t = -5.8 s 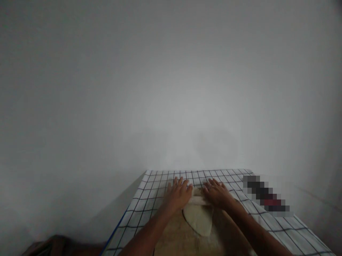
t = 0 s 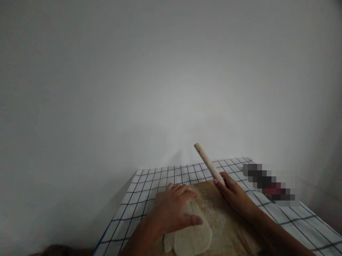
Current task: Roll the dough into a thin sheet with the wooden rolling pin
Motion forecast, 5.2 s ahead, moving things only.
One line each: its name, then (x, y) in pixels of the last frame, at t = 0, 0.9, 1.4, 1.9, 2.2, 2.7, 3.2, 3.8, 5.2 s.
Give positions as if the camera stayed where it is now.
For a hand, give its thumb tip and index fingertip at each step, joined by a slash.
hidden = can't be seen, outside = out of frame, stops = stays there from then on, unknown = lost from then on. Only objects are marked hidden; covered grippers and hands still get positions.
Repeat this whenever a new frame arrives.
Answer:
wooden rolling pin: (213, 169) (214, 172) (216, 170) (201, 221) (204, 215) (205, 222) (204, 223) (209, 228) (206, 220)
pale sheet of dough: (190, 229) (176, 243) (191, 210) (193, 215) (195, 212) (195, 213) (193, 215) (193, 216) (191, 212)
left hand: (204, 226)/(199, 199) (196, 229)/(190, 221) (178, 204)/(179, 195) (191, 197)/(195, 188) (191, 197)/(194, 188) (193, 211)/(195, 193) (194, 206)/(194, 190) (194, 218)/(196, 197) (192, 209)/(195, 190)
right hand: (216, 181)/(215, 181) (216, 181)/(216, 184) (220, 181)/(220, 180) (209, 208)/(212, 213) (211, 192)/(210, 194) (220, 208)/(211, 196) (218, 207)/(211, 196) (224, 216)/(215, 200) (215, 203)/(209, 193)

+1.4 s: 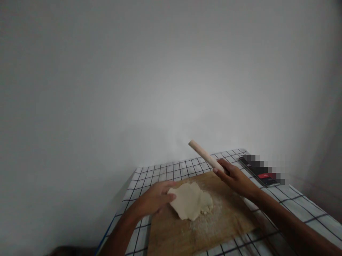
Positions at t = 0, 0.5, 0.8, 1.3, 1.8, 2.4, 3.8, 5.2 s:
wooden rolling pin: (212, 161) (198, 209) (202, 204) (203, 210) (202, 210) (207, 215) (203, 208) (205, 215)
left hand: (177, 196)/(178, 188) (188, 188)/(192, 180) (189, 189)/(192, 180) (191, 201)/(193, 185) (192, 197)/(191, 182) (193, 207)/(194, 188) (191, 199)/(192, 182) (195, 204)/(195, 186)
right hand: (215, 171)/(215, 171) (206, 196)/(209, 201) (207, 182)/(207, 185) (216, 196)/(207, 186) (215, 196)/(207, 186) (220, 202)/(211, 189) (212, 192)/(206, 184) (214, 200)/(208, 190)

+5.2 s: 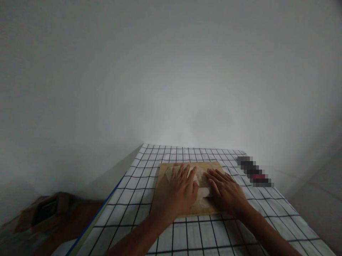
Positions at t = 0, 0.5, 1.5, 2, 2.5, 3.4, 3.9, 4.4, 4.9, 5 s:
wooden rolling pin: (201, 192) (202, 197) (200, 178) (204, 181) (206, 184) (207, 182) (205, 182) (222, 202) (216, 208) (215, 209)
left hand: (195, 182)/(197, 169) (188, 177)/(193, 167) (192, 173)/(193, 164) (194, 176)/(197, 166) (195, 176)/(197, 166) (197, 176)/(198, 165) unknown
right hand: (211, 183)/(206, 174) (213, 177)/(206, 172) (205, 162)/(200, 160) (211, 167)/(205, 162) (215, 170)/(209, 164) (218, 173)/(213, 167) (217, 170)/(211, 165) (250, 203)/(239, 187) (234, 204)/(229, 203) (232, 207)/(231, 208)

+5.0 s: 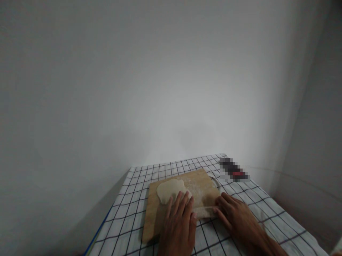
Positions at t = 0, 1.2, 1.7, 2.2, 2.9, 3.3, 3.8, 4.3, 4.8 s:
wooden rolling pin: (202, 213) (179, 198) (178, 199) (181, 193) (178, 198) (178, 202) (177, 199) (181, 192) (177, 199)
left hand: (193, 216)/(195, 198) (168, 190)/(170, 179) (169, 192)/(172, 181) (173, 175)/(176, 169) (168, 186)/(173, 175) (167, 196)/(172, 185) (169, 191)/(172, 180) (173, 178)/(177, 175) (167, 189)/(171, 176)
right hand: (215, 207)/(216, 208) (190, 186)/(186, 182) (189, 187)/(184, 182) (192, 178)/(190, 179) (190, 188)/(186, 183) (190, 195)/(186, 187) (187, 188)/(184, 184) (189, 182)/(187, 180) (187, 193)/(184, 187)

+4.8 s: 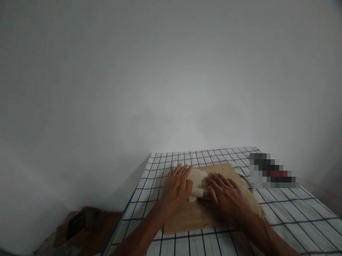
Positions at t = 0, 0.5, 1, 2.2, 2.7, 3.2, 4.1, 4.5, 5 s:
wooden rolling pin: (199, 193) (196, 195) (202, 181) (200, 183) (200, 177) (199, 186) (197, 177) (196, 175) (201, 183)
left hand: (187, 180)/(192, 167) (186, 188)/(189, 174) (192, 165)/(193, 161) unknown
right hand: (211, 189)/(206, 180) (208, 191)/(204, 181) (210, 171)/(208, 170) (209, 174)/(213, 171) (208, 166)/(206, 167) (209, 175)/(206, 169) (202, 155)/(203, 159) (197, 159)/(196, 159) (211, 173)/(206, 168)

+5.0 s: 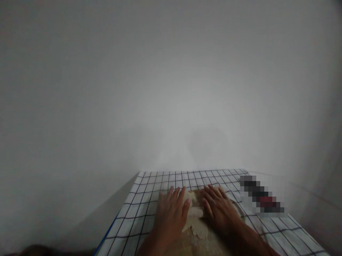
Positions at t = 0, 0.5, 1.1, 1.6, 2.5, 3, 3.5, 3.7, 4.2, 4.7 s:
wooden rolling pin: (194, 212) (191, 200) (184, 193) (186, 197) (187, 212) (189, 198) (188, 194) (188, 196) (188, 208) (185, 226)
pale sheet of dough: (193, 213) (191, 214) (187, 211) (189, 215) (185, 209) (188, 214) (186, 214) (186, 214) (186, 213) (183, 214)
left hand: (187, 204)/(187, 190) (182, 189)/(182, 190) (181, 177)/(178, 184) (180, 181)/(178, 185) (178, 201)/(184, 191) (181, 186)/(181, 188) (181, 178)/(179, 183) (178, 182)/(178, 182) (175, 200)/(179, 191) (173, 231)/(176, 213)
right hand: (204, 200)/(199, 193) (192, 180)/(197, 189) (184, 175)/(190, 178) (190, 182)/(192, 180) (198, 205)/(197, 197) (196, 184)/(198, 188) (194, 182)/(198, 180) (195, 187)/(198, 185) (199, 197)/(198, 193) (199, 228)/(198, 222)

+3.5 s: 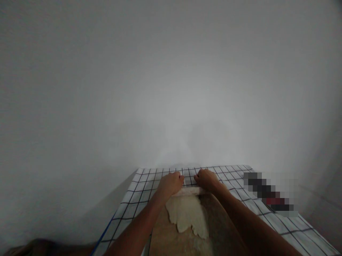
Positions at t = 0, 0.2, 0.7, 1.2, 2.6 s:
wooden rolling pin: (189, 191) (189, 194) (189, 208) (187, 227) (223, 164)
left hand: (182, 176)/(180, 180) (179, 179)/(178, 180) (176, 199)/(180, 189) (174, 235)/(177, 214) (193, 193)/(187, 187)
right hand: (195, 179)/(199, 177) (197, 185)/(200, 182) (201, 195)/(200, 191) (203, 231)/(201, 223) (227, 175)/(223, 177)

